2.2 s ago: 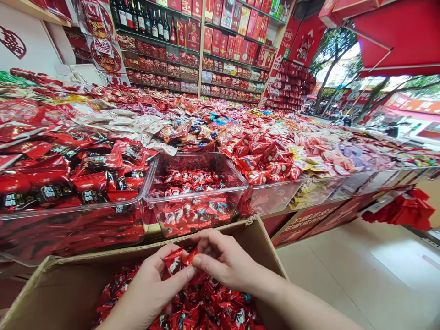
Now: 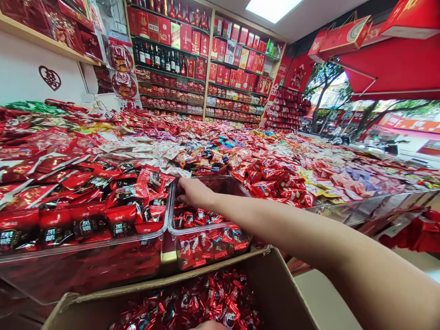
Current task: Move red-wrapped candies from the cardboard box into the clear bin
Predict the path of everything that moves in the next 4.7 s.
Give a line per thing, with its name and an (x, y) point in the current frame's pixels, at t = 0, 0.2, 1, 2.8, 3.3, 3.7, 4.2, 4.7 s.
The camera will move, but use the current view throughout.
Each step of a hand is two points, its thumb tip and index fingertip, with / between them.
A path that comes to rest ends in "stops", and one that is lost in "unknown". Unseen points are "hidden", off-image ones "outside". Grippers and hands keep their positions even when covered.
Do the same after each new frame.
red-wrapped candy: hidden hidden hidden hidden hidden (196, 300) (203, 292) (200, 286)
right hand: (181, 197)/(179, 192) (187, 191)/(181, 190) (216, 281)/(221, 280) (205, 210)/(211, 205) (206, 195)/(208, 189) (204, 182)/(207, 182) (202, 309)/(212, 307) (215, 309)/(212, 293)

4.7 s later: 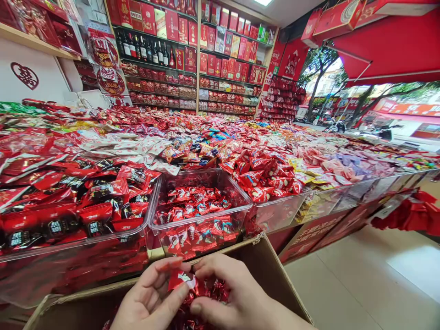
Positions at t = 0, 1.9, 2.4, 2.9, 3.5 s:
right hand: (196, 302)/(195, 286) (196, 195)/(198, 190) (187, 189)/(191, 188) outside (195, 294)/(189, 278)

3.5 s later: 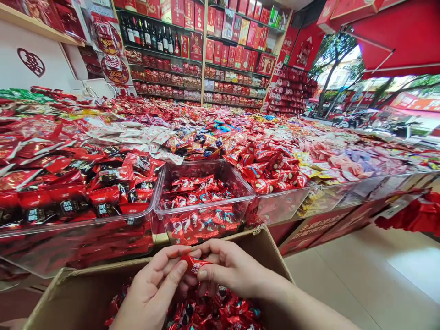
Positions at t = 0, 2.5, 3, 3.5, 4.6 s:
right hand: (196, 275)/(190, 261) (182, 194)/(181, 192) (171, 178)/(180, 181) outside/(198, 322) (206, 274)/(209, 259)

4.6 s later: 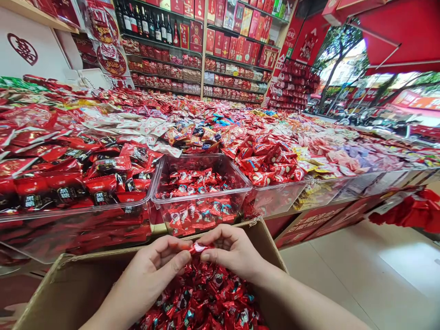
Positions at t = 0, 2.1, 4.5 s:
left hand: (192, 252)/(192, 251) (204, 303)/(204, 302) (208, 318)/(210, 308)
right hand: (202, 260)/(204, 247) (195, 300)/(190, 276) (203, 243)/(211, 243)

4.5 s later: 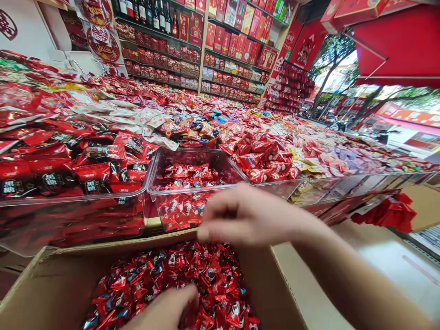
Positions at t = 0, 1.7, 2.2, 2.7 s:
left hand: (200, 310)/(202, 301) (203, 282)/(202, 274) unknown
right hand: (201, 234)/(209, 235) (229, 199)/(219, 199) (194, 164)/(208, 178) (211, 183)/(209, 189)

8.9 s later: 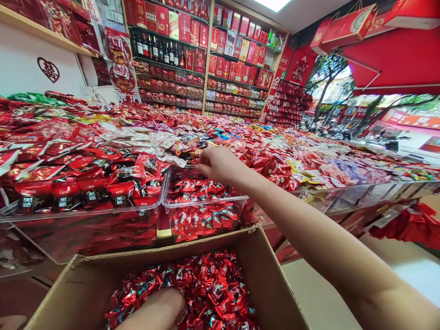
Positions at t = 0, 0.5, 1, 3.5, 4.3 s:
red-wrapped candy: hidden hidden hidden (185, 287) (196, 256)
left hand: outside/(179, 323) (206, 270)/(202, 259) (207, 266)/(204, 253) unknown
right hand: (200, 173)/(202, 172) (212, 274)/(211, 269) (220, 264)/(216, 255) (189, 299)/(185, 283) (200, 258)/(204, 260)

